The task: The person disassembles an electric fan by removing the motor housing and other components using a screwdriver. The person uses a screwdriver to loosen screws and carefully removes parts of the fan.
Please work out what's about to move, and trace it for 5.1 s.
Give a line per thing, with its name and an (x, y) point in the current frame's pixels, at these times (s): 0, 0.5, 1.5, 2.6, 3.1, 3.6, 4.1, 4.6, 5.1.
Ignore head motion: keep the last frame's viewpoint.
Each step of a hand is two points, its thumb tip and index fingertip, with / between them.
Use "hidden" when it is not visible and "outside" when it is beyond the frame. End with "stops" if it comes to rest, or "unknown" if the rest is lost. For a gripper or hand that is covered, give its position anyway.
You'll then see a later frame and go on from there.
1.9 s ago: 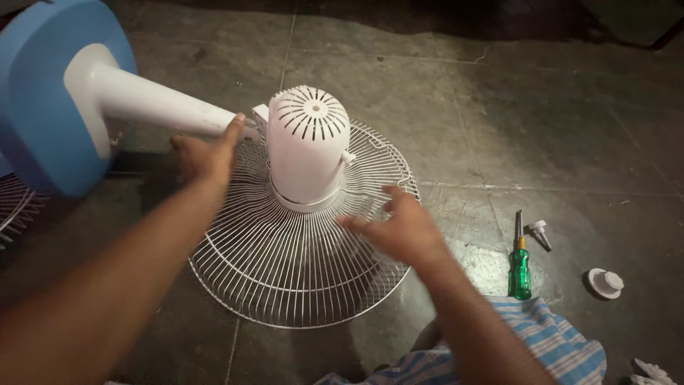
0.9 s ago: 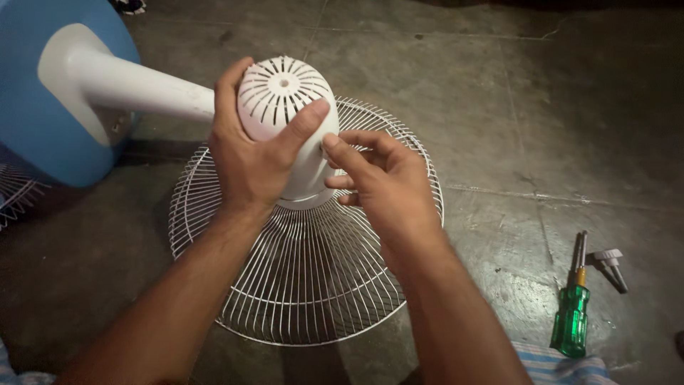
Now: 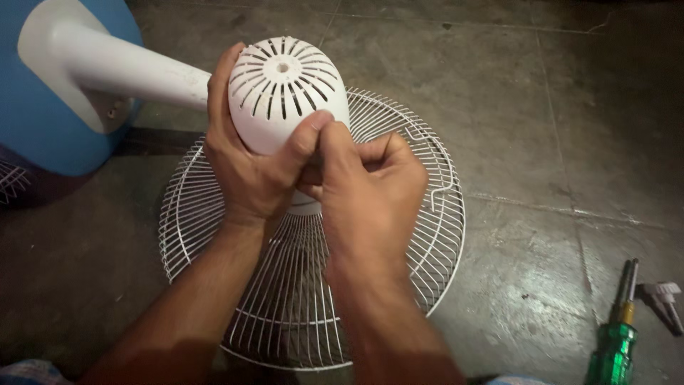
blue and white table fan body with rear grille: (200, 91) (210, 81) (229, 105) stops
white vented motor cover: (289, 107) (304, 103) (292, 117) stops
white plastic oscillation pin: (304, 213) (278, 310) (395, 239) (233, 245) (158, 252) (163, 270) (207, 296) (464, 317) hidden
left hand: (318, 122)/(240, 51) (336, 77)/(237, 14) (273, 121)/(178, 90) (84, 244)/(194, 189) (106, 289)/(164, 169) (115, 279)/(174, 218) (150, 352)/(271, 345) (432, 360)/(442, 327) outside
right hand: (333, 123)/(345, 153) (278, 224)/(300, 257) (411, 221)/(398, 202) (327, 324)/(300, 254) (221, 345)/(246, 236) (250, 313)/(263, 245) (250, 358)/(288, 207) (479, 330)/(448, 292) outside

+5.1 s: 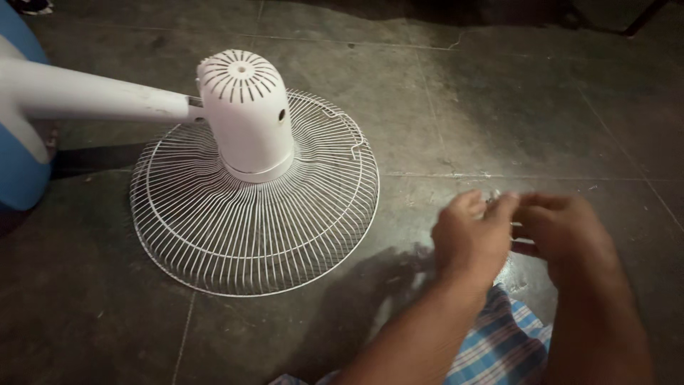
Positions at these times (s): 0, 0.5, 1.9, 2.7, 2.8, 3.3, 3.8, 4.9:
blue and white table fan body with rear grille: (189, 109) (189, 109) (187, 104) (176, 123) (171, 129) (150, 117) (152, 134) (152, 134)
white vented motor cover: (246, 113) (246, 113) (246, 113) (246, 113) (246, 113) (238, 115) (236, 108) (226, 94)
left hand: (514, 202)/(493, 206) (570, 235)/(516, 253) (158, 131)/(157, 79) (122, 141)/(134, 99) (115, 146)/(128, 105) (210, 147)/(201, 89) (246, 190)/(209, 95) (241, 180)/(192, 100)
right hand: (514, 208)/(510, 206) (516, 266)/(518, 258) (277, 174)/(342, 112) (263, 191)/(286, 134) (264, 194)/(282, 136) (262, 194)/(272, 135) (246, 183)/(273, 118) (243, 166)/(264, 102)

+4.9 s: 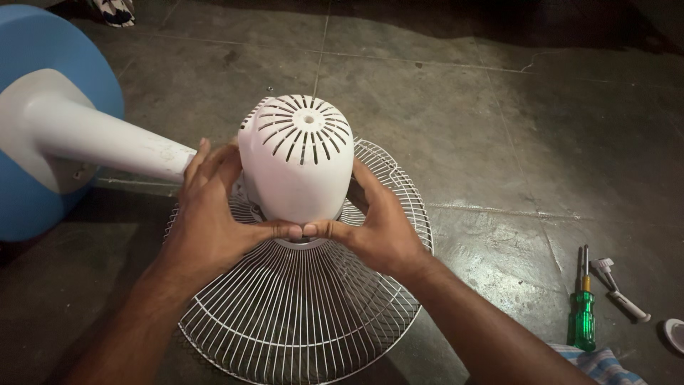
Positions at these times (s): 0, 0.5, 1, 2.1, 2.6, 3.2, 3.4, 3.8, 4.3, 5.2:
white vented motor cover: (298, 158) (292, 157) (304, 176) (411, 279) (412, 287) (438, 267) (451, 255) (501, 232) (555, 210) outside
left hand: (296, 241)/(248, 143) (287, 231)/(245, 151) (313, 253)/(269, 149) (402, 339)/(348, 230) (395, 320)/(309, 210) (427, 303)/(332, 170) (441, 293)/(342, 156) (508, 273)/(439, 174) (605, 251)/(462, 162) outside/(590, 161)
right hand: (305, 237)/(331, 151) (299, 238)/(327, 144) (314, 258)/(349, 149) (400, 341)/(428, 198) (436, 350)/(450, 213) (439, 322)/(462, 207) (450, 314)/(472, 201) (469, 285)/(505, 190) (566, 248)/(567, 196) outside

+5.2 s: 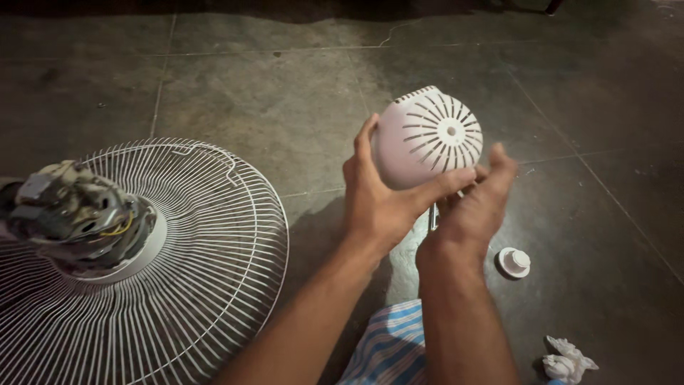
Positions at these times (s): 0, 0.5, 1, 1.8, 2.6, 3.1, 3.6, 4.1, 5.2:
blue and white table fan body with rear grille: (43, 219) (43, 219) (43, 219) (43, 219) (43, 219) (43, 219) (43, 219) (43, 219) outside
white vented motor cover: (427, 139) (481, 149) (475, 158) (465, 160) (458, 164) (437, 164) stops
green-handled screwdriver: (359, 312) (359, 312) (359, 312) (359, 312) (359, 312) (402, 268) (348, 257) (45, 277) (130, 260)
left hand: (465, 178)/(367, 117) (518, 166)/(436, 138) (506, 192)/(431, 143) (482, 207)/(417, 156) (264, 305)/(196, 218) (28, 330)/outside (97, 338)/outside (102, 329)/outside outside
right hand: (510, 155)/(472, 160) (578, 166)/(509, 162) (560, 158)/(502, 163) (519, 163)/(489, 181) (475, 156)/(497, 175) (411, 274)/(428, 272) (414, 273)/(419, 252) (204, 254)/(203, 244) (215, 251)/(205, 198)

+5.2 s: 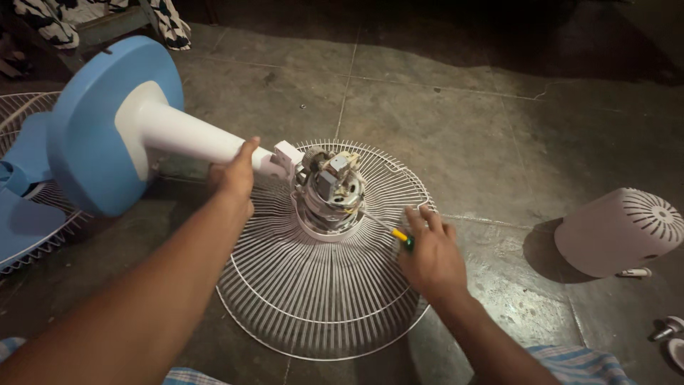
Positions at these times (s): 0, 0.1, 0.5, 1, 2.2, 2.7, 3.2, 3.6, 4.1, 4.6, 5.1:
blue and white table fan body with rear grille: (278, 166) (280, 160) (294, 150) (291, 158) stops
green-handled screwdriver: (401, 236) (395, 240) (378, 267) (399, 239) (352, 241) (350, 245) (342, 247) (343, 247) (346, 253) (342, 257) (337, 257)
left hand: (256, 137)/(245, 145) (258, 136)/(247, 145) (287, 123)/(281, 131) (314, 202)/(305, 166) (317, 198)/(306, 176) (317, 198)/(306, 178) (317, 199)/(308, 178) (316, 199)/(306, 180) (317, 199)/(307, 177) (289, 184)/(297, 187) (302, 187)/(305, 176)
right hand: (405, 249)/(408, 205) (400, 252)/(408, 211) (383, 283)/(405, 233) (398, 249)/(406, 236) (346, 247)/(346, 270) (343, 252)/(345, 277) (346, 245)/(336, 282) (349, 246)/(335, 284) (339, 266)/(355, 256) (358, 254)/(337, 275) (347, 253)/(332, 274)

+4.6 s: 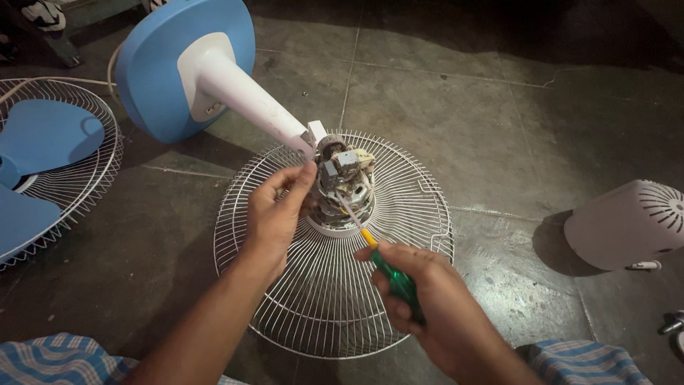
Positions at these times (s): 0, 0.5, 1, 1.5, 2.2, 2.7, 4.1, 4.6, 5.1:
green-handled screwdriver: (373, 245) (367, 244) (367, 241) (378, 235) (376, 238) (376, 241) (365, 238) (363, 234) (370, 232)
left hand: (310, 170)/(316, 173) (324, 173)/(325, 162) (340, 183)/(326, 164) (339, 183)/(326, 165) (341, 186)/(328, 163) (339, 185)/(327, 164) (323, 169)/(321, 155) stops
right hand: (385, 242)/(362, 264) (373, 241)/(356, 263) (371, 244)/(360, 261) (375, 242)/(369, 255) (374, 245)/(374, 249) (368, 254)/(379, 238) (380, 239)/(351, 254) (369, 237)/(349, 252) (360, 250)/(375, 232)

